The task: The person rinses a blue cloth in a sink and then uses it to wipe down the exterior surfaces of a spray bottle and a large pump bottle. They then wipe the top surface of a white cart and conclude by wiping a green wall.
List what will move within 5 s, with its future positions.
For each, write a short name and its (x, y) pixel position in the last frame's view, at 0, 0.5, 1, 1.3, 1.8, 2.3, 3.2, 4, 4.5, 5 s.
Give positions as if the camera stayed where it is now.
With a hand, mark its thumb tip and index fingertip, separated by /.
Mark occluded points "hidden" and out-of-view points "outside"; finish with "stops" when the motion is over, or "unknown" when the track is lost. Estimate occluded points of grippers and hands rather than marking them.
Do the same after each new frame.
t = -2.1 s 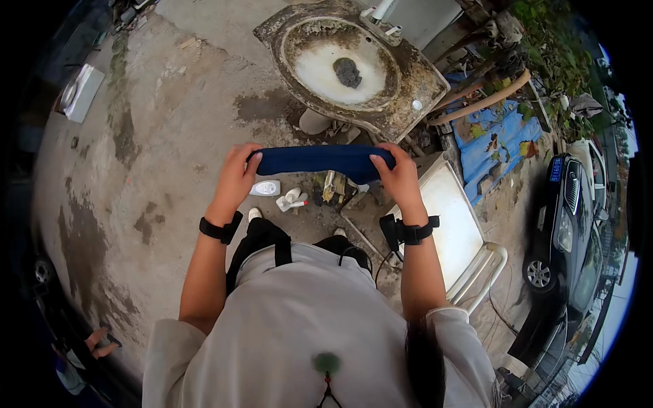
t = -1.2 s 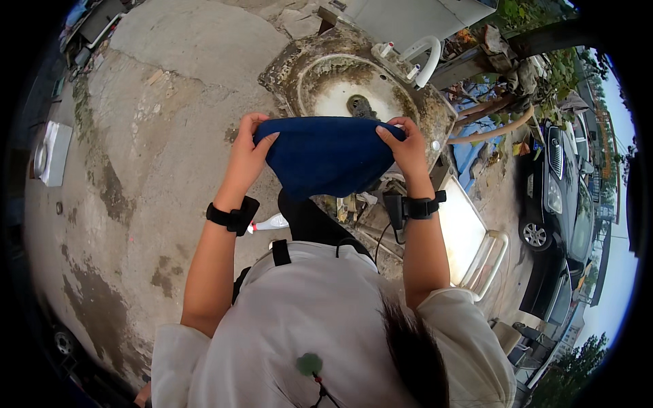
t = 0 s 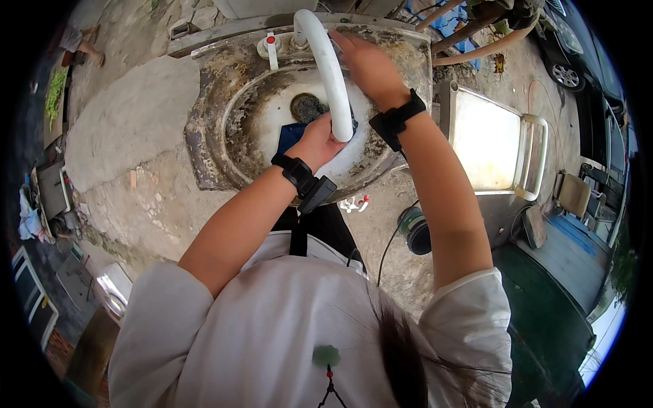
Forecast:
blue cloth: (294, 137) (294, 137) (309, 150) (310, 156) (301, 159) (304, 149) (306, 140) (299, 140) (309, 141) (308, 134)
left hand: (338, 109)/(339, 116) (317, 113)/(315, 127) (301, 162)/(299, 142) (291, 162)/(292, 147) (289, 165)/(291, 142) (294, 121)/(306, 129) (288, 134)/(294, 135) (300, 131)/(310, 132) (336, 163)/(338, 141) (335, 168)/(335, 143)
right hand: (353, 59)/(336, 35) (319, 120)/(309, 123) (332, 133)/(346, 120) (342, 138)/(346, 126) (313, 144)/(321, 136) (311, 138)/(322, 136) (306, 131)/(305, 129) (303, 131)/(307, 118) (307, 126)/(315, 121) (302, 143)/(308, 120)

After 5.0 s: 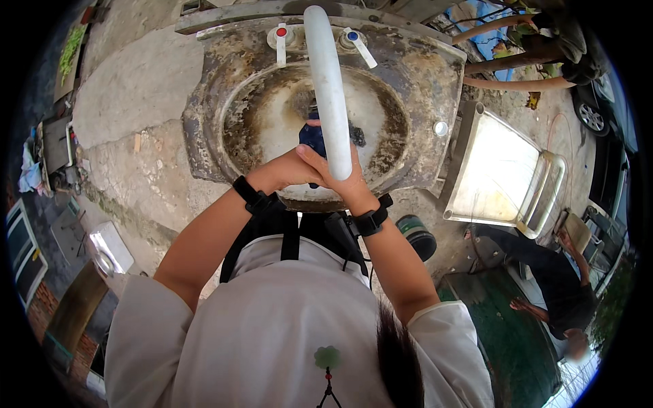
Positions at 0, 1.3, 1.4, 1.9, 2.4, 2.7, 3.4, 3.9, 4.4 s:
blue cloth: (312, 140) (312, 134) (310, 135) (308, 166) (304, 172) (304, 168) (281, 178) (294, 226) (365, 278)
left hand: (334, 183)/(341, 154) (337, 143)/(337, 124) (329, 146)/(331, 130) (321, 170)/(324, 160) (323, 192)/(322, 170) (313, 188)/(311, 179) (282, 204)/(278, 187) (291, 250)/(306, 219) (343, 297)/(362, 294)
right hand: (304, 150)/(315, 125) (353, 83)/(364, 58) (378, 56)/(396, 38) (311, 150)/(315, 124) (290, 151)/(301, 143) (299, 147)/(300, 147) (284, 163)/(279, 164) (299, 241)/(304, 232) (380, 286)/(391, 292)

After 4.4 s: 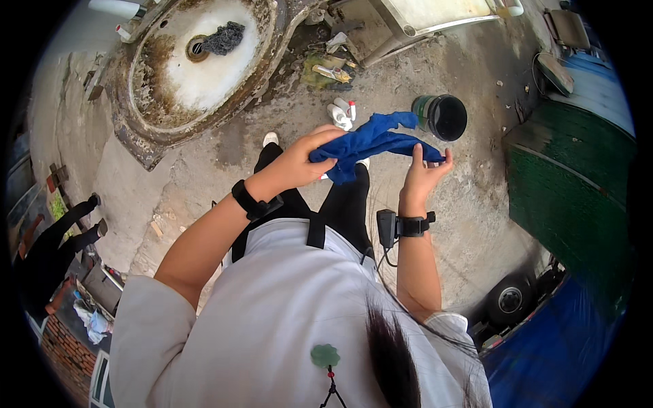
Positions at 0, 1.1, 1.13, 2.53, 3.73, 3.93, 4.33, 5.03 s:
blue cloth: (369, 143) (389, 175) (389, 175) (413, 169) (463, 87) (460, 82) (456, 68) (462, 52)
translucent spray bottle with red trigger: hidden (313, 154) (313, 154) (364, 119) (378, 128) (375, 124) (384, 115) (400, 82)
left hand: (344, 172)/(363, 148) (316, 187)/(314, 179) (316, 187)/(314, 180) (412, 160)/(413, 147) (412, 161)/(402, 109) (418, 161)/(410, 102) (446, 131)/(429, 77) (431, 109)/(419, 73)
right hand: (407, 150)/(432, 154) (373, 185)/(375, 180) (373, 186)/(375, 180) (418, 168)/(419, 150) (456, 81)/(508, 69) (492, 63)/(492, 61) (467, 56)/(468, 36) (460, 41)/(447, 32)

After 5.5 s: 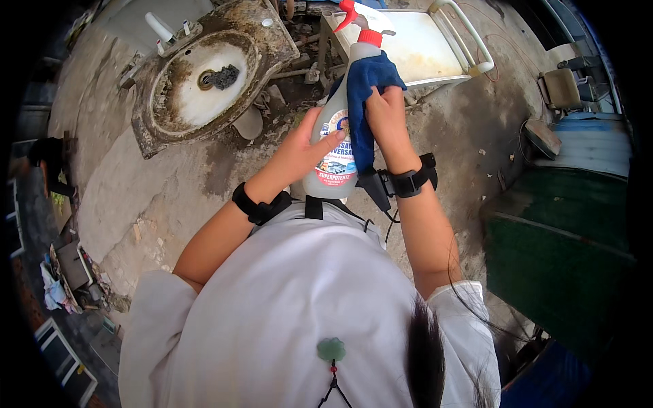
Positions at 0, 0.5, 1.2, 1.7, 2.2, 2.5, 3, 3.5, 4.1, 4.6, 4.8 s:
blue cloth: (367, 90) (364, 90) (385, 82) (323, 104) (313, 122) (297, 115) (333, 106) (298, 134) (321, 100) (289, 99) (309, 116)
translucent spray bottle with red trigger: (338, 128) (336, 122) (347, 112) (308, 84) (295, 98) (297, 117) (287, 132) (268, 81) (262, 97) (229, 86) (237, 85)
left hand: (338, 133)/(335, 113) (331, 125)/(329, 109) (325, 122)/(332, 109) (292, 105)/(322, 98) (270, 89)/(312, 87) (286, 106)/(303, 100) (283, 110)/(294, 102) (277, 89)/(284, 76) (258, 89)/(249, 68) (242, 82)/(222, 65) (232, 76)/(216, 55)
right hand: (366, 81)/(359, 90) (356, 86)/(347, 81) (379, 58)/(364, 45) (316, 110)/(310, 79) (307, 127)/(302, 83) (293, 128)/(282, 88) (350, 104)/(328, 92) (295, 145)/(305, 89) (302, 109)/(300, 90) (287, 104)/(291, 80) (295, 90)/(286, 95)

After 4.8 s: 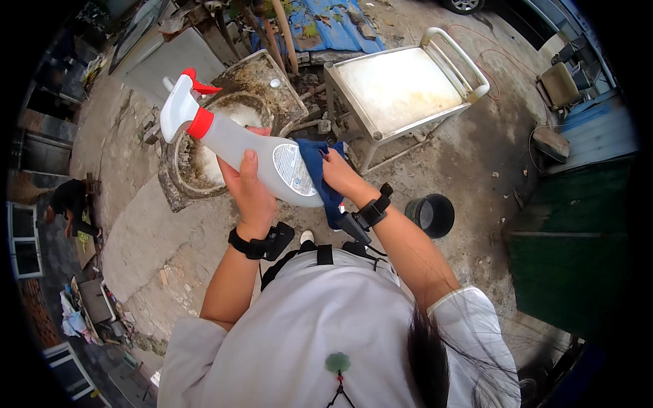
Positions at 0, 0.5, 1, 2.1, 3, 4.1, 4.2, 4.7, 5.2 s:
blue cloth: (321, 173) (318, 168) (303, 169) (443, 162) (460, 51) (444, 73) (440, 77) (440, 82) (444, 83)
translucent spray bottle with red trigger: (255, 155) (264, 160) (262, 140) (444, 108) (462, 54) (448, 43) (438, 44) (432, 45) (432, 43)
left hand: (250, 149)/(234, 127) (255, 148)/(253, 127) (260, 134)/(253, 118) (443, 124)/(424, 105) (448, 85)/(437, 76) (418, 96)/(407, 86) (407, 115)/(395, 104) (406, 142)/(391, 136) (392, 155)/(383, 150)
right hand: (306, 151)/(300, 155) (312, 155)/(305, 151) (300, 193)/(311, 139) (432, 174)/(443, 144) (482, 52)/(466, 52) (439, 54)/(443, 54) (433, 54)/(437, 54) (427, 56)/(434, 55) (446, 80)/(447, 75)

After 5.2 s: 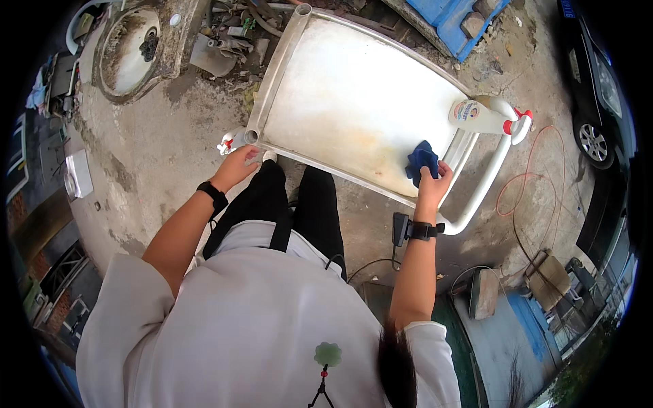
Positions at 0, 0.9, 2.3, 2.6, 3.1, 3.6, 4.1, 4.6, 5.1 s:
blue cloth: (421, 163) (265, 200) (273, 165) (318, 152) (335, 155) (305, 153) (271, 148) (273, 152) (258, 150)
translucent spray bottle with red trigger: (230, 143) (228, 142) (171, 168) (199, 171) (230, 140) (245, 137) (282, 101) (227, 95) (189, 83)
left hand: (256, 166)/(256, 152) (222, 163)/(221, 152) (125, 190)/(126, 170) (140, 192)/(140, 161) (132, 127)/(151, 114) (153, 165)/(144, 148) (104, 187)/(98, 122) (107, 124)/(124, 67) (186, 123)/(182, 72)
right hand: (426, 165)/(441, 162) (266, 190)/(280, 181) (276, 150)/(275, 134) (324, 130)/(328, 112) (344, 135)/(352, 118) (315, 121)/(299, 117) (285, 103)/(274, 98) (287, 111)/(277, 110) (260, 121)/(274, 96)

